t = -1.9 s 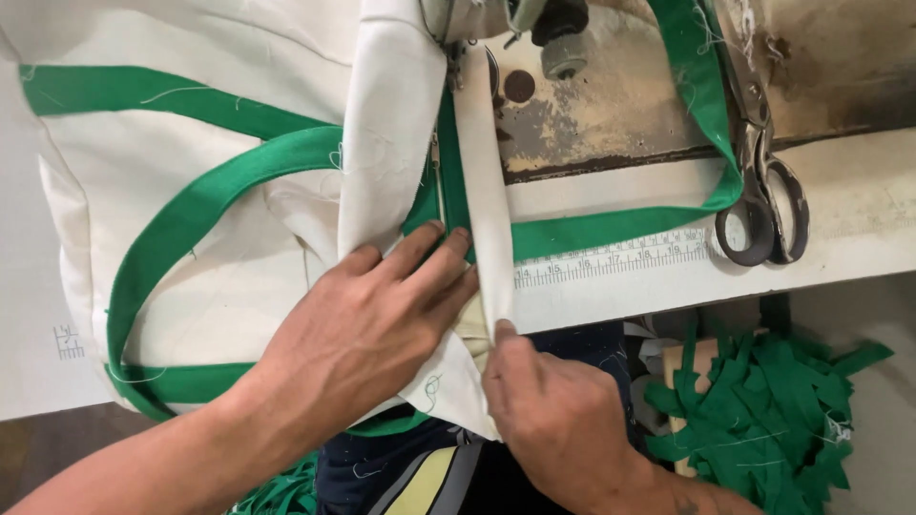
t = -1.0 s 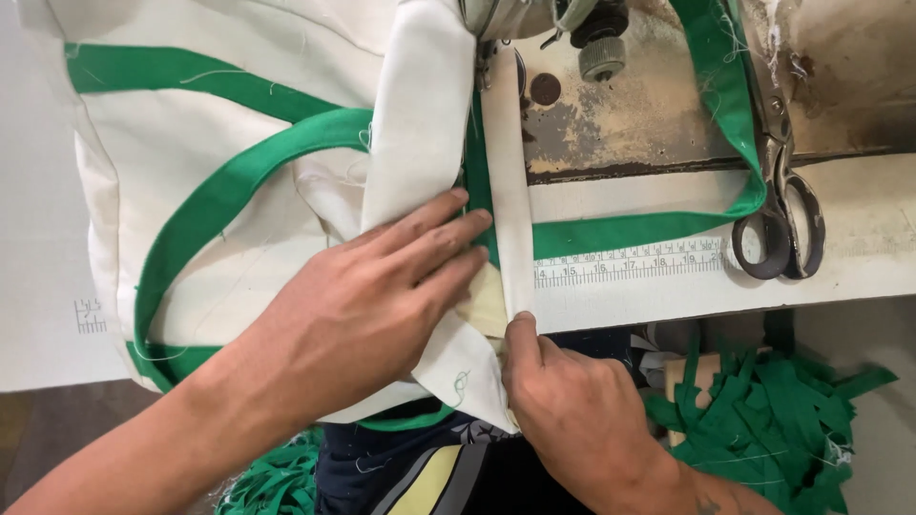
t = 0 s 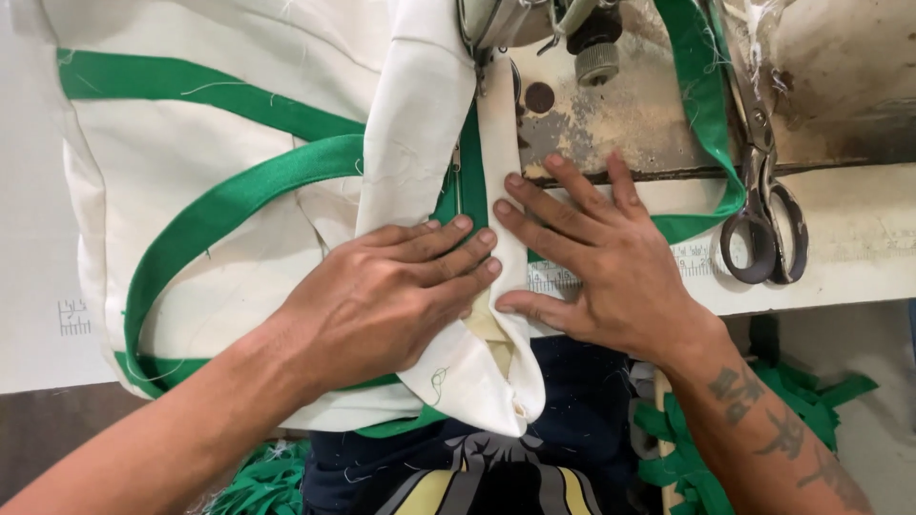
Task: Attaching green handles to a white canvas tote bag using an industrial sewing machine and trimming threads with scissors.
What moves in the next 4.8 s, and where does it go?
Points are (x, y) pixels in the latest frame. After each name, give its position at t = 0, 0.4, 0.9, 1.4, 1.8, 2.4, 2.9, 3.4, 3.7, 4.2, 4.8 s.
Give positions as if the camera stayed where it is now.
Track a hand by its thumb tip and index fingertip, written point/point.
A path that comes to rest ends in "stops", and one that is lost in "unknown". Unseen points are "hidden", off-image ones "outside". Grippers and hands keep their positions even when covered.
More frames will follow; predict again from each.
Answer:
white canvas tote bag with green handles: (293, 207) (291, 190) (287, 126) (285, 151) (293, 166) (293, 173) (301, 172) (301, 151) (292, 137) (291, 136) (273, 78)
left hand: (463, 310)/(498, 268) (462, 289)/(495, 242) (447, 218)/(488, 174) (501, 387)/(474, 394) (523, 404)/(496, 380) (454, 275)/(460, 253) (447, 281)/(502, 225) (433, 239)/(463, 175) (420, 183)/(450, 147) (465, 242)/(490, 167) (454, 173)/(479, 115)
right hand: (498, 307)/(494, 209) (503, 303)/(491, 212) (500, 245)/(487, 150) (498, 212)/(481, 115) (499, 273)/(540, 238) (499, 288)/(505, 285) (499, 281)/(507, 212) (494, 291)/(500, 217) (503, 293)/(500, 228) (495, 292)/(492, 224) (490, 238)/(488, 176)

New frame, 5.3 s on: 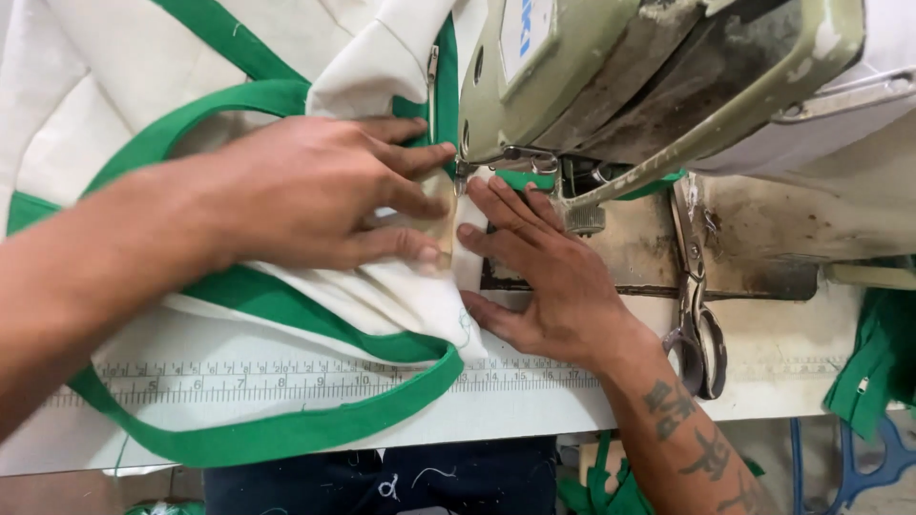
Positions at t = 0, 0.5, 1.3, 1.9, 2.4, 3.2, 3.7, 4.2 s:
white canvas tote bag with green handles: (236, 122) (183, 241) (215, 205) (238, 178) (230, 193) (233, 198) (236, 135) (247, 188)
left hand: (437, 266)/(446, 216) (457, 513)/outside (407, 365)/(420, 349) (323, 326)/(343, 354) (422, 329)/(458, 257) (416, 338)/(466, 279) (412, 276)/(469, 223) outside/(49, 256)
right hand: (461, 298)/(457, 236) (540, 298)/(556, 280) (487, 374)/(500, 374) (471, 382)/(470, 378) (444, 400)/(451, 364) (450, 313)/(461, 241) (460, 258)/(467, 190) (511, 244)/(523, 234)

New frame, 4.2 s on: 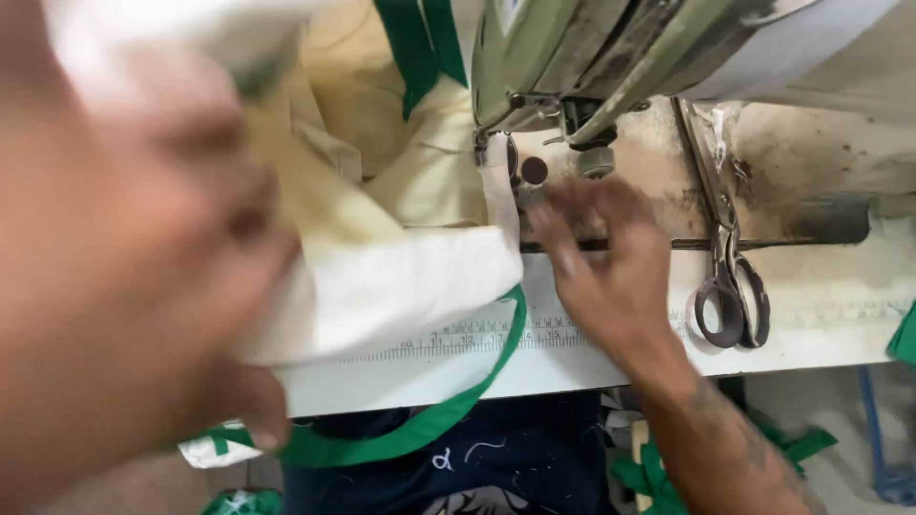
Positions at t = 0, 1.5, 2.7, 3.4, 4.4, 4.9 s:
white canvas tote bag with green handles: (301, 172) (266, 289) (288, 263) (284, 263) (263, 276) (276, 276)
left hand: (117, 421)/(158, 238) (449, 371)/(491, 255) (411, 346)/(485, 219) (418, 295)/(475, 249) (458, 302)/(484, 237) (487, 235)/(509, 232)
right hand: (536, 208)/(547, 200) (551, 344)/(566, 340) (505, 402)/(522, 402) (489, 426)/(510, 425) (505, 268)/(533, 204) (457, 309)/(532, 296)

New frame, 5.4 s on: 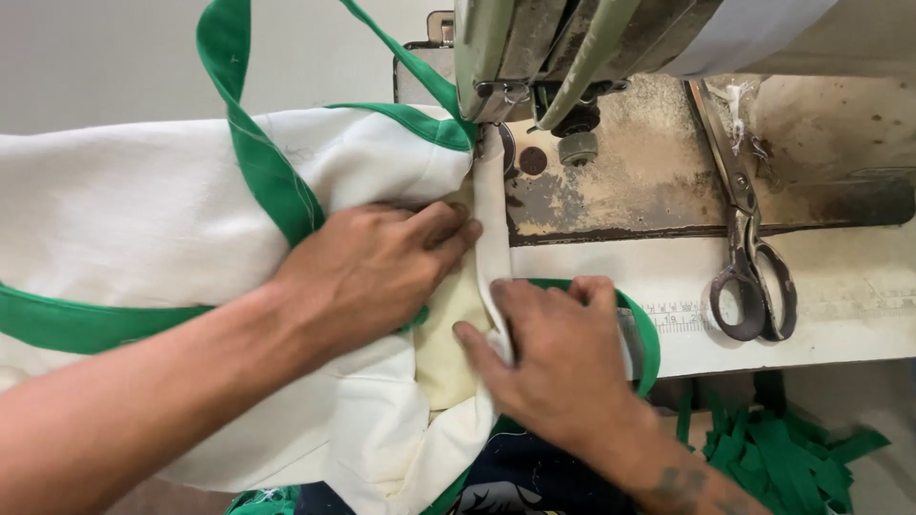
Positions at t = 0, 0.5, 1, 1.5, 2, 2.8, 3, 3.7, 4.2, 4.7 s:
white canvas tote bag with green handles: (265, 265) (268, 271) (272, 267) (272, 241) (263, 208) (266, 311) (282, 326) (289, 313) (288, 301) (293, 329)
left hand: (420, 256)/(479, 219) (457, 269)/(480, 205) (451, 270)/(463, 226) (437, 271)/(473, 208) (430, 230)/(470, 164) outside (438, 327)/(462, 186) (466, 270)/(478, 209) (462, 280)/(498, 237) (462, 356)/(494, 227)
right hand: (459, 332)/(492, 310) (482, 282)/(484, 214) (476, 289)/(483, 214) (479, 272)/(477, 203) (483, 226)/(478, 159) (464, 404)/(526, 357) (505, 366)/(538, 376) (531, 352)/(537, 333) (479, 411)/(520, 395) (539, 417)/(563, 410)

